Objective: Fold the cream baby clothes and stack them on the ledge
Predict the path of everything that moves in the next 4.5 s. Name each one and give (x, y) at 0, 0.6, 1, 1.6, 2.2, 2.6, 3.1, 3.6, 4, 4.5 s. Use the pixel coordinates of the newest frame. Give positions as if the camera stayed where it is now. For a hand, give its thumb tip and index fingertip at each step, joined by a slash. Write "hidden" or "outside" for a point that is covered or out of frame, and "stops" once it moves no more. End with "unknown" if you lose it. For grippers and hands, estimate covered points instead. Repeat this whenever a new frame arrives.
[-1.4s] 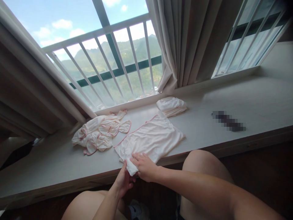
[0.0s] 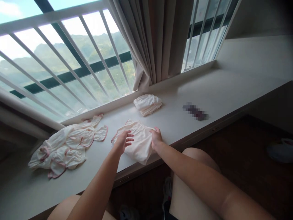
cream baby top with pink trim: (137, 141) (134, 142) (131, 151) (126, 152) (114, 155) (123, 148) (124, 150) stops
left hand: (130, 130)/(131, 131) (143, 162)/(145, 163) (118, 172)/(120, 174) (111, 171)/(114, 173) (88, 159)/(96, 155) (111, 151)/(108, 149) (109, 154)/(109, 161) (107, 155)/(109, 160) (113, 154)/(117, 146) (116, 154)/(112, 147)
right hand: (149, 130)/(152, 123) (148, 142)/(146, 136) (138, 157)/(135, 143) (142, 169)/(131, 158) (128, 142)/(128, 144) (130, 136)/(132, 137) (131, 134)/(133, 134) (135, 139)/(134, 133) (126, 144)/(122, 139) (126, 149)/(126, 139)

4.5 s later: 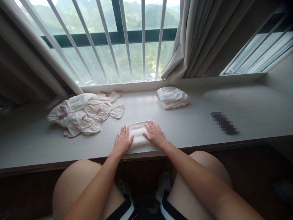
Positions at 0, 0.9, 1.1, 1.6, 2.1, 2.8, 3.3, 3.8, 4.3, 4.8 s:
cream baby top with pink trim: (139, 134) (142, 135) (142, 133) (139, 130) (142, 120) (169, 89) (171, 92) stops
left hand: (133, 136)/(129, 127) (131, 138)/(127, 131) (131, 140)/(128, 132) (131, 139)/(129, 131) (127, 134)/(123, 127) (128, 134)/(126, 127) stops
right hand: (143, 134)/(145, 125) (144, 143)/(141, 146) (143, 137)/(143, 138) (142, 126)/(138, 127) (154, 114)/(146, 113) (181, 83)/(173, 83) unknown

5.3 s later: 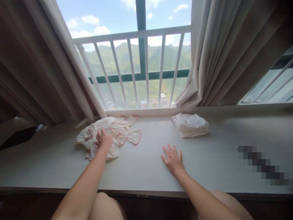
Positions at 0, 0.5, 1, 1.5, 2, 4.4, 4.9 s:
cream baby pants: hidden (96, 130) (98, 129) (123, 173) (128, 169) outside hidden
left hand: (110, 135)/(104, 129) (98, 133)/(96, 133) (108, 133)/(108, 132) (151, 183)/(156, 180) (126, 164)/(130, 159) outside outside

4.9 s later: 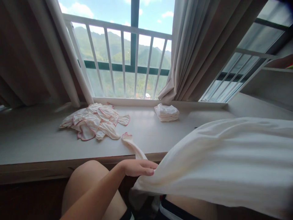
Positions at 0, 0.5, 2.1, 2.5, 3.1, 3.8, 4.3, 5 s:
cream baby pants: (213, 162) hidden (155, 100) (150, 119) (144, 143) (144, 145) (142, 141) (141, 134)
left hand: (155, 174)/(164, 180) (158, 177)/(167, 158) unknown

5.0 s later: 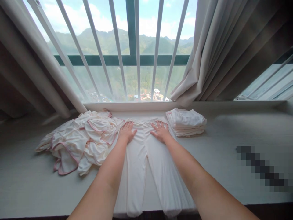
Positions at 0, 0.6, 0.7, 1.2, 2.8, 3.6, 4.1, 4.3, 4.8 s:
cream baby pants: (146, 158) (148, 152) (147, 152) (148, 150) (142, 164) (144, 169) (146, 169) stops
left hand: (136, 129)/(133, 122) (137, 119)/(135, 114) (137, 118)/(135, 113) (137, 116)/(135, 111) (94, 193)/(101, 167) outside/(182, 217) outside/(176, 207) stops
right hand: (150, 131)/(152, 123) (150, 121)/(151, 115) (150, 120)/(151, 114) unknown

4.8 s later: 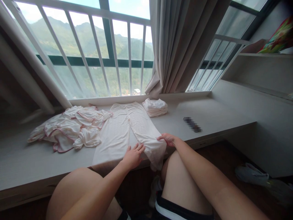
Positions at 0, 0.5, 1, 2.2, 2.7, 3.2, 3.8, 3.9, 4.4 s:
cream baby pants: (130, 132) (129, 132) (130, 134) (114, 136) (115, 137) (113, 140) stops
left hand: (141, 159)/(147, 147) (141, 159)/(144, 149) (131, 154)/(127, 154) (105, 141)/(101, 149) (100, 146)/(101, 147) (103, 150)/(97, 154) (99, 161)/(95, 163) (99, 165)/(94, 165) (96, 163)/(91, 164)
right hand: (157, 140)/(155, 139) (162, 140)/(162, 139) (160, 138)/(162, 138) (97, 160)/(96, 157) (101, 185)/(100, 182) (123, 166)/(126, 172) (123, 164)/(125, 167) (123, 163)/(124, 167) (127, 163)/(129, 167)

